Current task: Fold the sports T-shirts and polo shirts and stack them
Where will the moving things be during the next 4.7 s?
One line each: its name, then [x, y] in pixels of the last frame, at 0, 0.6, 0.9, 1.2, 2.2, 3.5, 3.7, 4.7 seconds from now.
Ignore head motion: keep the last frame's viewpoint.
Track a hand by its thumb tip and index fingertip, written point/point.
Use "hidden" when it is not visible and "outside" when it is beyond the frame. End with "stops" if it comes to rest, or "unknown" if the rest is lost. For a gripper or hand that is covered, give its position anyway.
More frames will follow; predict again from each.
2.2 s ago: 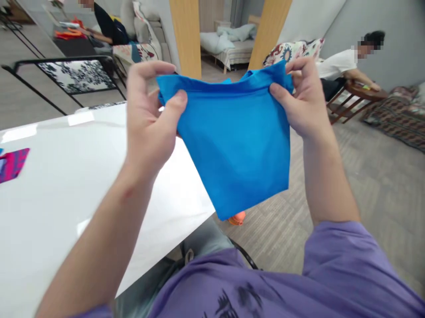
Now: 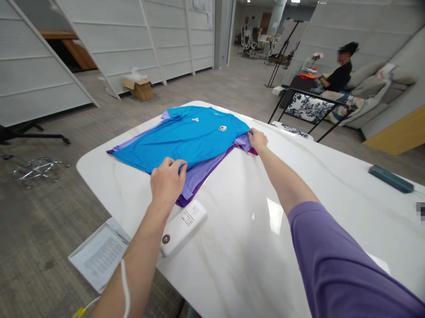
blue sports T-shirt: [186, 139] [209, 155] [264, 214] [353, 299] outside [311, 270] [313, 269] [309, 290]
left hand: [186, 166]/[186, 164] [220, 183]/[221, 181] [309, 287]/[306, 286] outside outside/[225, 314] [271, 175]/[262, 161] [289, 182]/[281, 166] [228, 310]/[218, 309]
right hand: [248, 132]/[248, 133] [286, 124]/[286, 127] [328, 168]/[336, 163] [398, 227]/[407, 219] outside [368, 215]/[384, 211] [355, 211]/[367, 202] [244, 160]/[253, 157]

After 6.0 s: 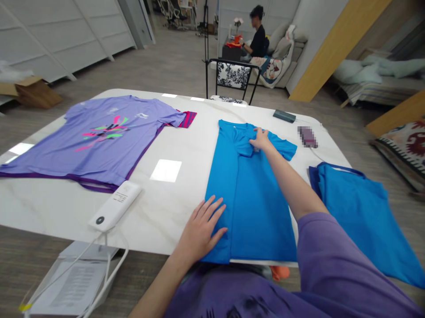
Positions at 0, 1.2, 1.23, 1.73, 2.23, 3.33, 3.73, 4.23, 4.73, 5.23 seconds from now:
blue sports T-shirt: [251, 190] [242, 184] [242, 184] [247, 188] [242, 193] [230, 188] [231, 184] [232, 186] stops
left hand: [224, 229]/[228, 210] [222, 230]/[223, 202] [222, 230]/[223, 202] [233, 228]/[238, 211] [299, 272]/[296, 254] [231, 249]/[235, 245] [236, 243]/[243, 220] [229, 247]/[243, 221] [232, 252]/[245, 227] [204, 256]/[218, 237]
right hand: [248, 141]/[252, 131] [222, 120]/[223, 119] [222, 120]/[223, 119] [268, 131]/[273, 131] [290, 145]/[291, 145] [220, 120]/[220, 117] [247, 131]/[249, 129] [252, 126]/[252, 124] [223, 147]/[224, 144] [249, 253]/[241, 214]

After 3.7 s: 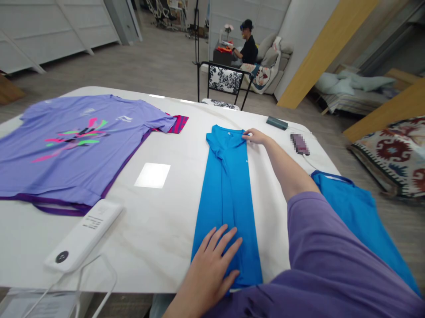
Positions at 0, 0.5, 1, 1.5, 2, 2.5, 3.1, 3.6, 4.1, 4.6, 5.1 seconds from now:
blue sports T-shirt: [228, 196] [229, 198] [229, 200] [230, 202] [233, 211] [235, 216] [234, 211] [232, 207] [230, 205] [240, 235] [266, 263]
left hand: [237, 268]/[244, 240] [228, 272]/[243, 241] [232, 279]/[246, 248] [199, 286]/[217, 262] [226, 310]/[224, 285] [227, 287]/[220, 284] [226, 287]/[229, 258] [221, 289]/[233, 268] [205, 301]/[216, 274] outside [237, 231]/[232, 222]
right hand: [242, 137]/[244, 135] [247, 133]/[247, 130] [219, 156]/[219, 152] [253, 282]/[242, 235] [240, 283]/[246, 263] [225, 296]/[222, 283] [258, 304]/[250, 272] [225, 170]/[224, 163] [244, 244]/[238, 220] [279, 314]/[261, 313] [312, 242]/[300, 236]

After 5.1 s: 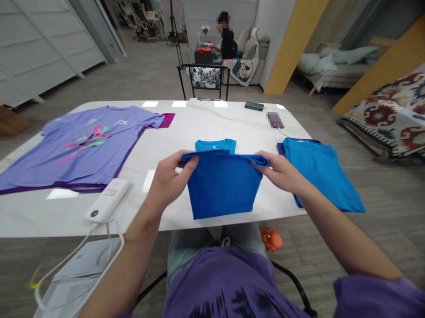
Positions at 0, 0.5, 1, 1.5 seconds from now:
blue sports T-shirt: [223, 181] [219, 170] [217, 166] [310, 154]
left hand: [197, 158]/[198, 159] [205, 144]/[195, 140] [206, 139]/[201, 140] [308, 127]/[292, 111]
right hand: [252, 165]/[250, 167] [226, 143]/[234, 139] [231, 138]/[233, 136] [379, 143]/[367, 135]

